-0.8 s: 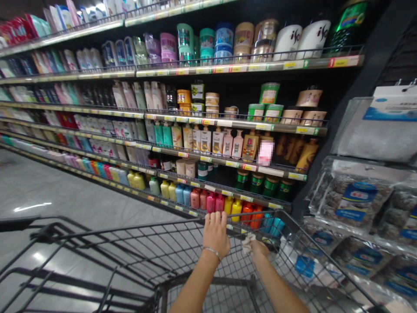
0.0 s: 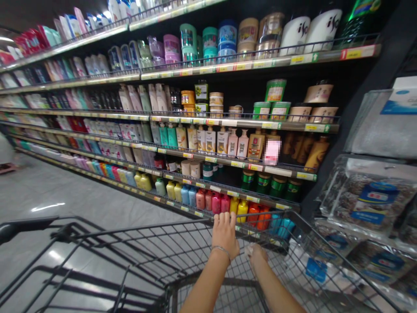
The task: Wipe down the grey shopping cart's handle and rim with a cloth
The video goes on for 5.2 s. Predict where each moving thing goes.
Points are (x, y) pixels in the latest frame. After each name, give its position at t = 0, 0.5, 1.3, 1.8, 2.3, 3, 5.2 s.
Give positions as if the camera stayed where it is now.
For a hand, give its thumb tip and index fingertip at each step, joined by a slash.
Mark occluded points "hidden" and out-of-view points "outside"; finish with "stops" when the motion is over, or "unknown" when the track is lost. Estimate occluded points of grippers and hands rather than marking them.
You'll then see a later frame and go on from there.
white cleaning cloth: (251, 235) (249, 229) (250, 246) (251, 246) (252, 246) (249, 233) (263, 234)
left hand: (236, 239)/(232, 213) (237, 237)/(233, 210) (237, 237)/(234, 212) (237, 236)/(234, 211) (237, 237)/(234, 210) (237, 236)/(234, 209) (229, 222)/(232, 212)

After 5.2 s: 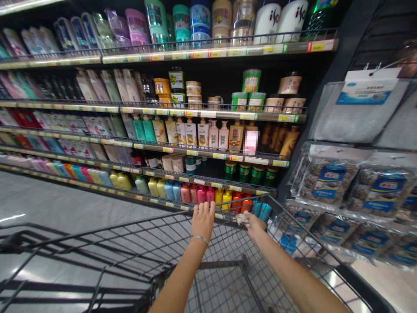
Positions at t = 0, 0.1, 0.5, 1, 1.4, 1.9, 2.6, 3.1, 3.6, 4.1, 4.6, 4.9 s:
white cleaning cloth: (242, 219) (242, 213) (250, 205) (251, 218) (252, 211) (263, 187) (228, 208) (257, 200) (238, 206) (243, 206) (257, 195) (238, 204)
left hand: (209, 212)/(213, 202) (209, 213)/(213, 202) (208, 213)/(213, 202) (208, 214)/(212, 203) (209, 213)/(212, 204) (209, 213)/(212, 203) (210, 218)/(213, 203) stops
right hand: (242, 214)/(246, 213) (243, 209)/(246, 208) (250, 202)/(252, 199) (251, 212)/(254, 210) (253, 205)/(255, 205) (266, 186)/(268, 182) (236, 217)/(221, 206) (264, 208)/(252, 198) (247, 217)/(231, 201) (250, 212)/(236, 206) (262, 206)/(255, 191) (247, 215)/(234, 199)

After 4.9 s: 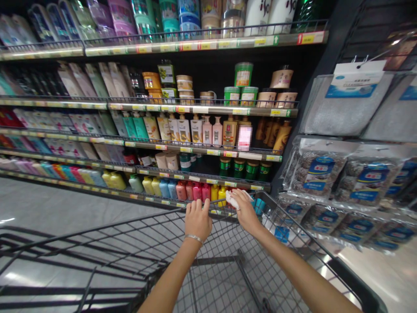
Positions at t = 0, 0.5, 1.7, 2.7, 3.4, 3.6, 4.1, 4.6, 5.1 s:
white cleaning cloth: (231, 199) (229, 203) (255, 187) (252, 190) (258, 194) (258, 195) (249, 193) (227, 201) (238, 191)
left hand: (207, 215)/(208, 200) (206, 216)/(208, 200) (207, 216)/(208, 200) (221, 216)/(222, 195) (217, 216)/(217, 196) (218, 217)/(218, 197) (220, 218)/(218, 198) (213, 225)/(215, 197) (185, 232)/(184, 204)
right hand: (240, 210)/(227, 195) (237, 210)/(222, 204) (257, 194)/(249, 188) (259, 198)/(249, 190) (263, 196)/(258, 196) (264, 196)/(257, 195) (252, 195)/(244, 188) (233, 204)/(219, 197) (242, 193)/(237, 186)

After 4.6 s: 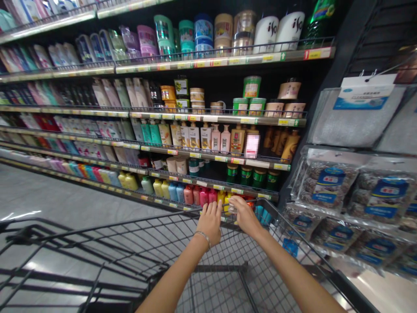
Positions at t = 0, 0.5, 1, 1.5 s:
white cleaning cloth: (233, 207) (244, 198) (204, 207) (210, 209)
left hand: (218, 229)/(221, 202) (192, 234)/(192, 207) stops
right hand: (239, 210)/(225, 202) (248, 200)/(243, 193) (208, 208)/(202, 205) (216, 210)/(207, 208)

